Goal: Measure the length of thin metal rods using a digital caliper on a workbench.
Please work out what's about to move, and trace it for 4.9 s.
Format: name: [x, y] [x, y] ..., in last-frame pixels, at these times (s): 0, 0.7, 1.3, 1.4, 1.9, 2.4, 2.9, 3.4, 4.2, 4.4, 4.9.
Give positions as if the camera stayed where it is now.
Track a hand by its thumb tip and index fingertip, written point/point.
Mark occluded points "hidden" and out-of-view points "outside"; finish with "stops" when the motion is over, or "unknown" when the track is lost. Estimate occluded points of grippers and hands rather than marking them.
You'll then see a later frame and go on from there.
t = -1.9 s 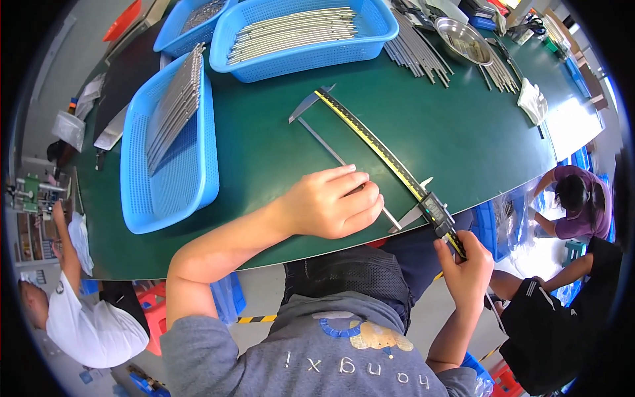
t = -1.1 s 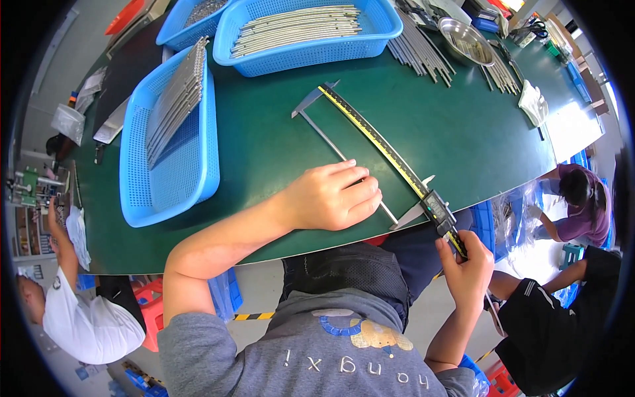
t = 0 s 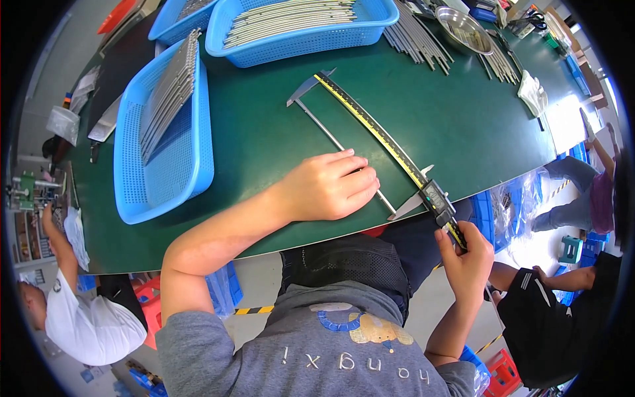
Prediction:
digital caliper with black and yellow scale: [396, 153] [394, 152] [395, 159] [392, 159] [389, 157] [387, 147] [374, 145] [375, 136] [386, 132] [387, 136] [401, 156]
thin metal rod: [345, 154] [343, 151] [343, 156] [340, 155] [339, 154] [354, 136] hidden hidden hidden hidden hidden
thin metal rod: hidden hidden hidden hidden hidden hidden hidden hidden hidden [145, 87] [350, 156]
left hand: [358, 187]/[372, 183] [353, 183]/[368, 177] [350, 184]/[364, 178] [349, 182]/[363, 177] [344, 173]/[363, 166] [361, 142]/[375, 139] [482, 57]/[486, 58] [450, 22]/[456, 16] [171, 117]/[169, 109] [156, 103]/[153, 91] [359, 188]/[378, 181]
right hand: [438, 233]/[455, 230] [437, 234]/[454, 230] [435, 235]/[454, 234] [433, 235]/[453, 234] [426, 233]/[447, 233] [419, 213]/[443, 196] [391, 197]/[419, 169] [404, 200]/[432, 171] [437, 208]/[462, 176] [436, 208]/[459, 182] [439, 232]/[457, 225]

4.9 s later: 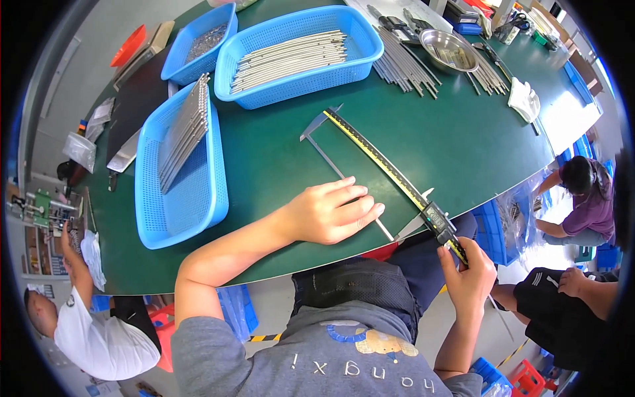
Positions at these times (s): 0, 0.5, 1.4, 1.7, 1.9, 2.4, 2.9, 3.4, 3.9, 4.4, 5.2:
digital caliper with black and yellow scale: [400, 181] [401, 177] [396, 176] [397, 182] [397, 183] [393, 182] [394, 178] [392, 169] [381, 178] [396, 181] [399, 175]
thin metal rod: [350, 186] [352, 181] [344, 177] [347, 179] [348, 179] [345, 181] [355, 79] hidden hidden hidden hidden
thin metal rod: hidden hidden hidden hidden hidden hidden hidden hidden hidden [330, 192] [351, 177]
left hand: [360, 214]/[377, 207] [364, 214]/[381, 205] [358, 209]/[370, 200] [357, 206]/[372, 198] [356, 206]/[372, 197] [352, 200]/[371, 190] [344, 83]/[355, 73] [298, 83]/[296, 75] [167, 144]/[166, 142] [329, 215]/[340, 206] [378, 219]/[386, 213]
right hand: [441, 249]/[458, 242] [442, 249]/[460, 242] [440, 250]/[456, 241] [438, 253]/[454, 246] [434, 252]/[452, 250] [429, 250]/[448, 251] [434, 246]/[451, 246] [439, 242]/[455, 242] [414, 234]/[432, 238] [431, 241]/[445, 230] [440, 243]/[455, 233]

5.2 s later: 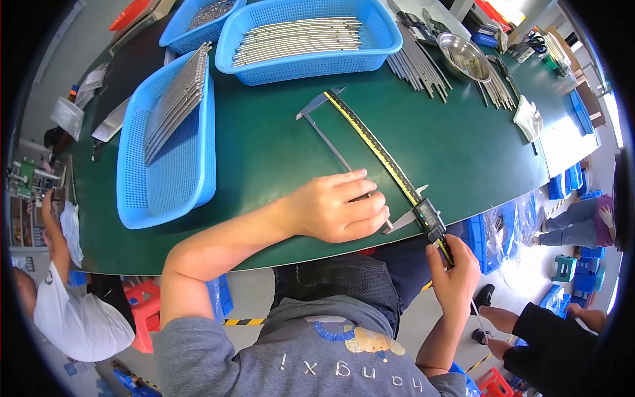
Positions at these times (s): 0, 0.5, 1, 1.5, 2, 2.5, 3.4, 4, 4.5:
digital caliper with black and yellow scale: [396, 173] [392, 172] [393, 176] [389, 179] [384, 177] [393, 176] [395, 175] [389, 181] [387, 179]
left hand: [372, 216]/[382, 212] [356, 208]/[373, 203] [356, 207]/[372, 204] [349, 199]/[370, 191] [350, 199]/[365, 194] [356, 204]/[373, 203] [353, 201]/[369, 199] [350, 200]/[371, 193] unknown
right hand: [430, 247]/[445, 238] [427, 252]/[442, 242] [424, 252]/[441, 248] [417, 252]/[436, 250] [415, 249]/[434, 245] [427, 255]/[442, 247] [426, 255]/[443, 250] [418, 252]/[438, 252] [410, 256]/[435, 251]

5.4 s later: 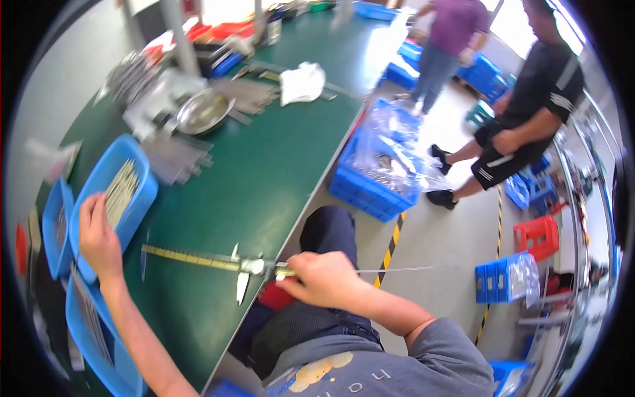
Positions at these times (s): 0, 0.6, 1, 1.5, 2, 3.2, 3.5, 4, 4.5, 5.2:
digital caliper with black and yellow scale: [218, 263] [217, 247] [207, 250] [214, 253] [238, 240] [241, 240] [242, 241] [237, 249] [235, 250] [241, 240]
left hand: [105, 214]/[108, 199] [83, 276]/[78, 273] [97, 319]/[90, 316] [112, 315]/[107, 309] [224, 284]/[223, 276] [217, 286]/[220, 272] [216, 286]/[219, 274] [209, 284]/[212, 270] [210, 282]/[211, 269] [225, 285]/[225, 278]
right hand: [285, 283]/[302, 271] [268, 273]/[280, 250] [263, 275]/[267, 239] [274, 275]/[275, 238] [313, 265]/[306, 235] [314, 267]/[315, 246] [312, 271]/[324, 255] [302, 277]/[321, 263] [302, 281]/[316, 260] [313, 270]/[324, 255]

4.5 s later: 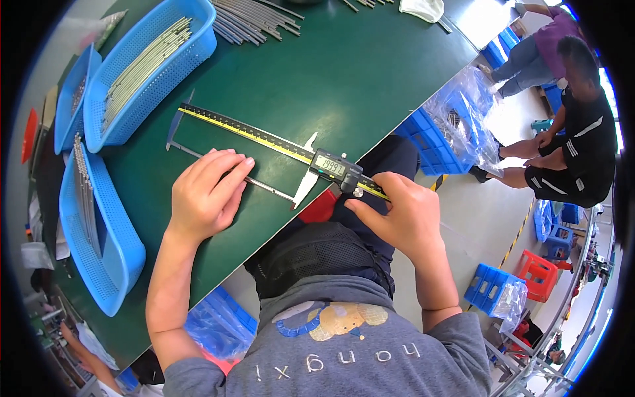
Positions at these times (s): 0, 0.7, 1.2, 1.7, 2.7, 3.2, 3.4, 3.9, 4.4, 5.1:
digital caliper with black and yellow scale: [283, 146] [291, 136] [298, 135] [302, 132] [295, 138] [286, 147] [285, 148] [284, 145] [278, 147] [265, 135]
thin metal rod: [231, 171] [237, 163] [241, 160] [242, 159] [236, 167] [231, 172] [231, 172] [233, 173] [226, 179] hidden
left hand: [241, 178]/[249, 163] [259, 186]/[262, 178] [264, 185]/[269, 176] [270, 184]/[268, 176] [252, 191]/[261, 178] [245, 188]/[254, 169] [243, 185]/[256, 167] [231, 184]/[245, 163] [238, 188]/[247, 176] [117, 52]/[123, 43]
right hand: [352, 204]/[376, 186] [369, 196]/[386, 183] [373, 195]/[388, 183] [376, 194]/[392, 185] [367, 202]/[388, 190] [352, 211]/[381, 195] [351, 214]/[379, 194] [355, 195]/[383, 188] [351, 190]/[377, 182] [314, 170]/[331, 126]

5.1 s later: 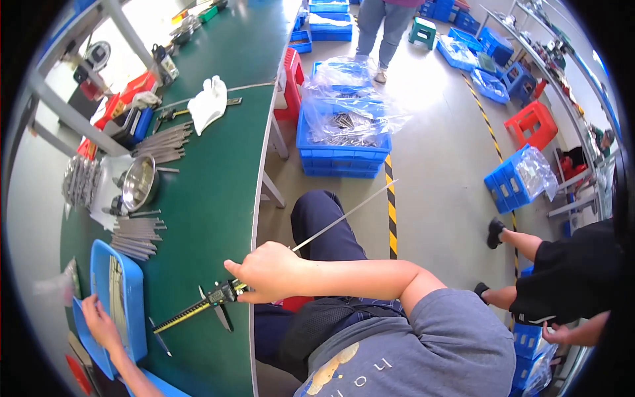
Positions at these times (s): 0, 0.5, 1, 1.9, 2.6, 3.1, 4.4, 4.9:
digital caliper with black and yellow scale: [198, 307] [202, 296] [195, 315] [225, 278] [226, 270] [229, 279] [225, 298] [231, 284]
left hand: [96, 307]/[94, 299] [101, 341]/[97, 338] outside [232, 333]/[225, 326] [239, 327]/[230, 323] [229, 334]/[225, 324] [224, 340]/[221, 328] [235, 333]/[230, 324]
right hand: [243, 299]/[229, 262] [254, 283]/[234, 252] [248, 300]/[228, 268] [289, 273]/[288, 253] [296, 266]/[296, 249] [297, 281]/[300, 260] [289, 301]/[298, 278] [300, 283]/[304, 266]

